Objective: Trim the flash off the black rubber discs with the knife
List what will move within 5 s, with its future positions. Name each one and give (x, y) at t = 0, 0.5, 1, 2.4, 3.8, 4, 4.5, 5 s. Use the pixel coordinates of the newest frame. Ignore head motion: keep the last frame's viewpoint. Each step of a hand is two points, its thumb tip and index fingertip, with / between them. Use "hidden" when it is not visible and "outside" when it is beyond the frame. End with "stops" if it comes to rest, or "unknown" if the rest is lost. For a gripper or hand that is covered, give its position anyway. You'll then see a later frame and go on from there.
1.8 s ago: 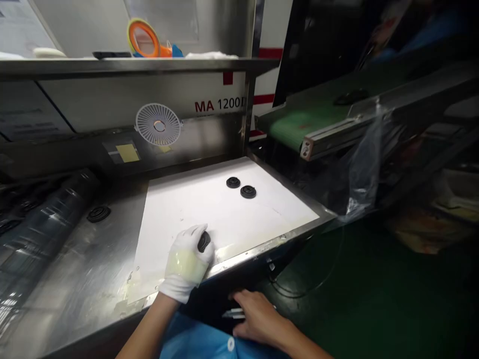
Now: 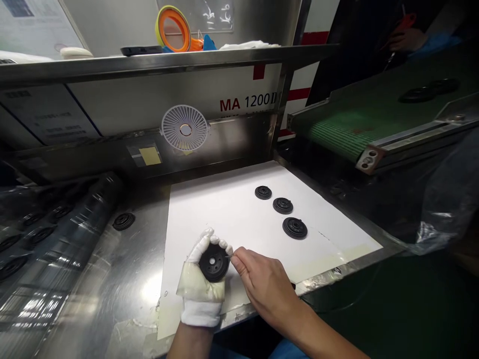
black rubber disc: (213, 262) (211, 258) (207, 258) (205, 257) (203, 261) (201, 261) stops
slim metal trimming knife: (231, 257) (221, 268) (220, 266) (213, 269) (212, 273) (213, 273) (215, 269) (210, 288)
left hand: (211, 238)/(208, 232) (204, 238)/(203, 228) (203, 234)/(203, 230) (199, 234)/(198, 228) (196, 243)/(202, 228) (195, 237)/(194, 232) (194, 244)/(198, 233) (193, 246)/(199, 231)
right hand: (235, 259)/(240, 271) (226, 269)/(230, 283) (224, 267)/(228, 278) (218, 272)/(220, 282) (219, 273)/(221, 283) (220, 273)/(220, 284) (220, 274)/(220, 283) (217, 296)/(228, 309)

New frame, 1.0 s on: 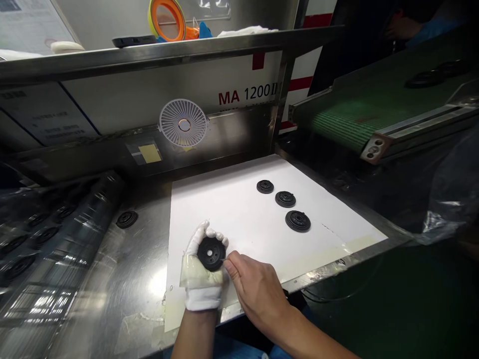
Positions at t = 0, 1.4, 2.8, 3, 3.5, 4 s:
slim metal trimming knife: (224, 260) (217, 264) (216, 268) (217, 267) (219, 263) (214, 283)
left hand: (206, 230)/(206, 225) (201, 230)/(201, 224) (199, 239)/(204, 224) (198, 233)/(196, 228) (197, 240)/(201, 228) (196, 242)/(201, 226)
right hand: (228, 262)/(232, 273) (222, 266)/(225, 276) (223, 267)/(225, 277) (224, 268)/(225, 278) (224, 268)/(225, 277) (222, 290)/(233, 302)

